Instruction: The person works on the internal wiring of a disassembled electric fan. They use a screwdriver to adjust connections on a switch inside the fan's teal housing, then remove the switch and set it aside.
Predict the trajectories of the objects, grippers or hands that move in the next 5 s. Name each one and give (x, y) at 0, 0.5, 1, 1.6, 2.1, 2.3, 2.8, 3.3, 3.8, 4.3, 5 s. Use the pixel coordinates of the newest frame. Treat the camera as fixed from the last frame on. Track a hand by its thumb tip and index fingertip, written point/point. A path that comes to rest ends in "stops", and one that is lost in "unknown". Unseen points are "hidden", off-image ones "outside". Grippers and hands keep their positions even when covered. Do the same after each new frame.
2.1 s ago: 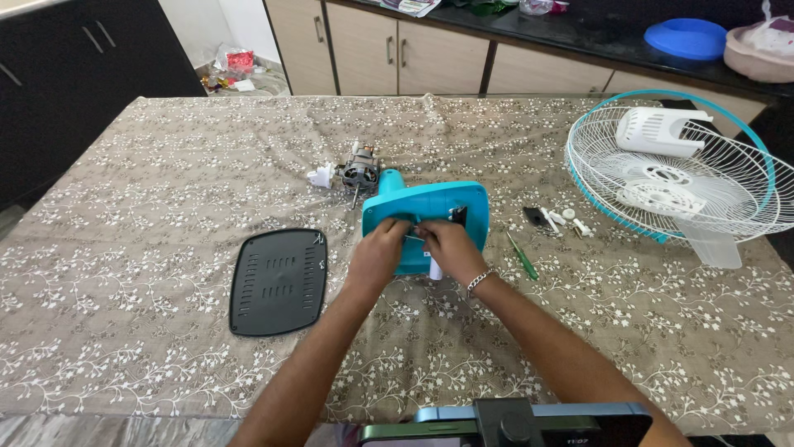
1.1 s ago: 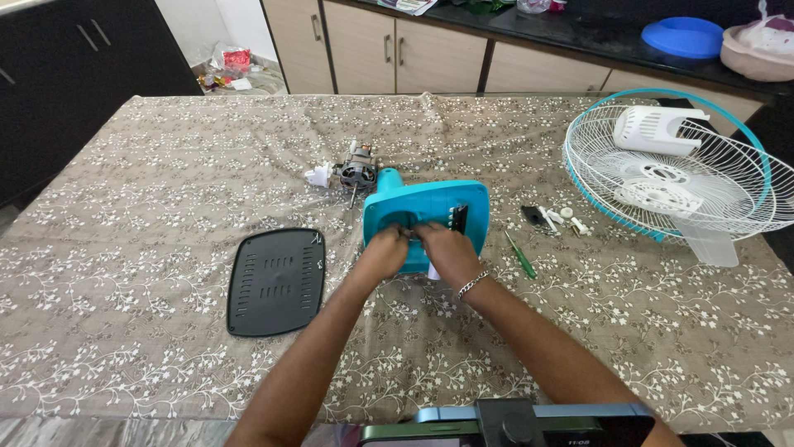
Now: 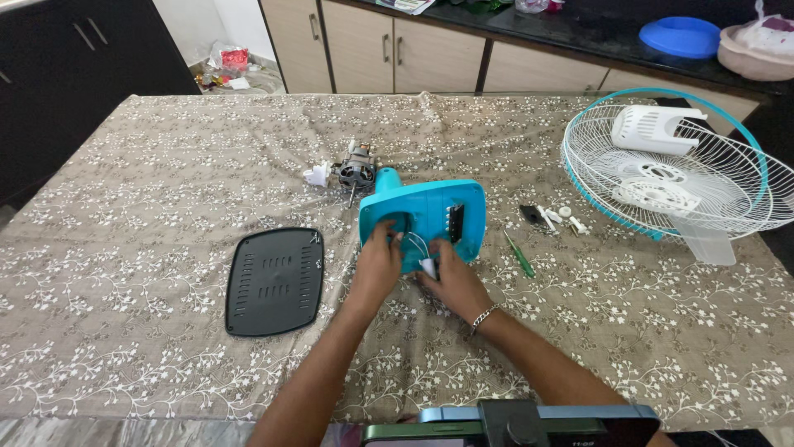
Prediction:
white capacitor with wires: (429, 268) (428, 261) (423, 253) (420, 260) (438, 239) (439, 235) (427, 238) (427, 237) (428, 230) (440, 237) (457, 273)
left hand: (397, 238)/(393, 224) (357, 232)/(336, 233) (426, 269)/(418, 240) (397, 241)/(407, 248) (418, 250)/(414, 227) (419, 247)/(411, 235) (418, 244)/(409, 222) (418, 245)/(410, 233) (417, 239)/(412, 232) (428, 248)/(423, 239) (440, 276)/(440, 268)
right hand: (416, 274)/(433, 245) (427, 250)/(430, 239) (429, 248)/(427, 242) (420, 272)/(421, 253) (437, 245)/(438, 231) (438, 243)/(441, 231) (430, 248)/(438, 235) (434, 251)/(427, 240) (475, 229)/(499, 220) (467, 225)/(480, 219) (450, 225)/(469, 216)

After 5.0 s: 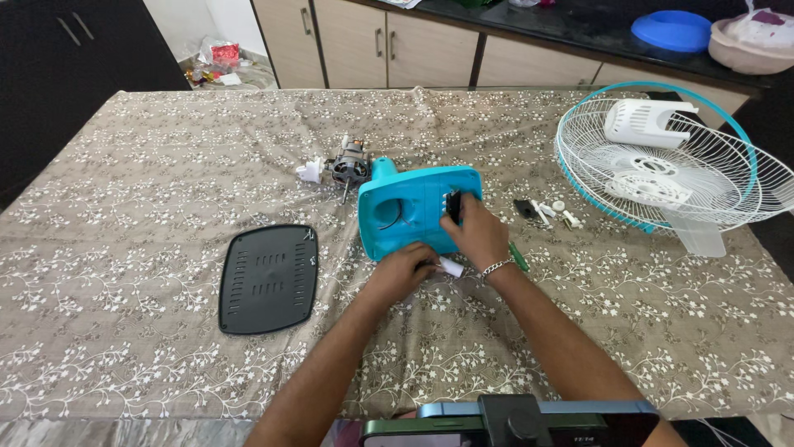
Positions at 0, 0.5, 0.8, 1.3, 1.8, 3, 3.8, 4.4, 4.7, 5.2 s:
teal fan base housing: (419, 211) (419, 211) (429, 210) (428, 211) (430, 211) (423, 189) stops
black switch block with white buttons: (453, 207) (452, 205) (461, 206) (460, 203) (462, 208) (553, 247) (476, 231) (429, 234) (430, 225) (424, 211)
green-handled screwdriver: (517, 256) (517, 256) (517, 256) (517, 256) (517, 256) (517, 256) hidden hidden (507, 236) (482, 234)
left hand: (435, 271)/(434, 262) (437, 270)/(435, 260) (438, 241)/(426, 233) (445, 193)/(446, 188) (448, 192)/(452, 189) (417, 168)/(416, 151) (416, 236)/(402, 221) (437, 246)/(431, 219) (435, 236)/(432, 209) (428, 219)/(429, 200)
right hand: (444, 219)/(463, 209) (441, 215)/(463, 215) (451, 213)/(473, 203) (448, 203)/(470, 201) (452, 203)/(472, 205) (555, 221)/(545, 228) (508, 211)/(486, 213) (472, 230)/(493, 227) (506, 247)/(518, 242) (469, 237)/(481, 249)

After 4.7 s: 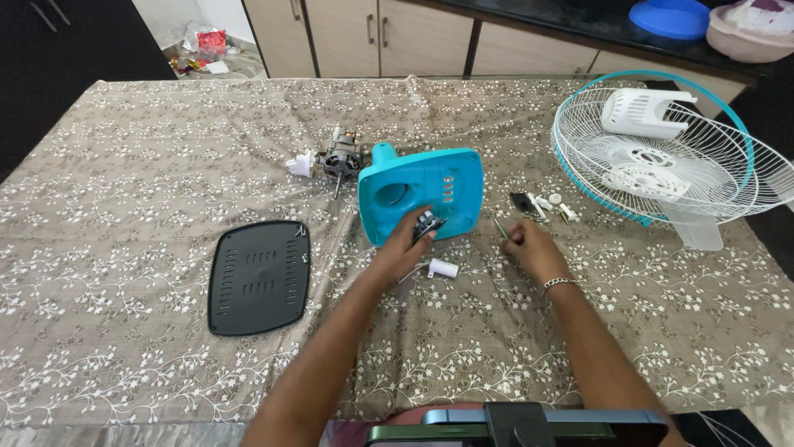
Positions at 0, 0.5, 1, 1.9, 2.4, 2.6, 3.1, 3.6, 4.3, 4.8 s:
white capacitor with wires: (443, 268) (443, 268) (480, 229) (484, 235) stops
black switch block with white buttons: (427, 225) (420, 211) (408, 220) (428, 236) (435, 240) (434, 240) (430, 241) (431, 242) (406, 230) (405, 225)
green-handled screwdriver: (505, 235) (480, 234) (480, 225) (456, 220) (459, 226) (459, 226) (451, 229) (453, 232) (452, 233) (452, 239)
left hand: (431, 235)/(428, 207) (424, 217)/(425, 197) (427, 225)/(408, 207) (427, 233)/(435, 217) (440, 255)/(439, 226) (441, 255)/(438, 225) (444, 247)/(441, 233) (440, 242)/(439, 246) (413, 217)/(414, 214) (406, 212)/(407, 211)
right hand: (503, 245)/(515, 239) (466, 235)/(478, 248) (474, 237)/(491, 230) (446, 224)/(438, 216) (448, 230)/(442, 231) (448, 229)/(444, 232) (442, 234)/(441, 230) (443, 235)/(440, 233) (443, 234)/(440, 243) (428, 246)/(432, 239)

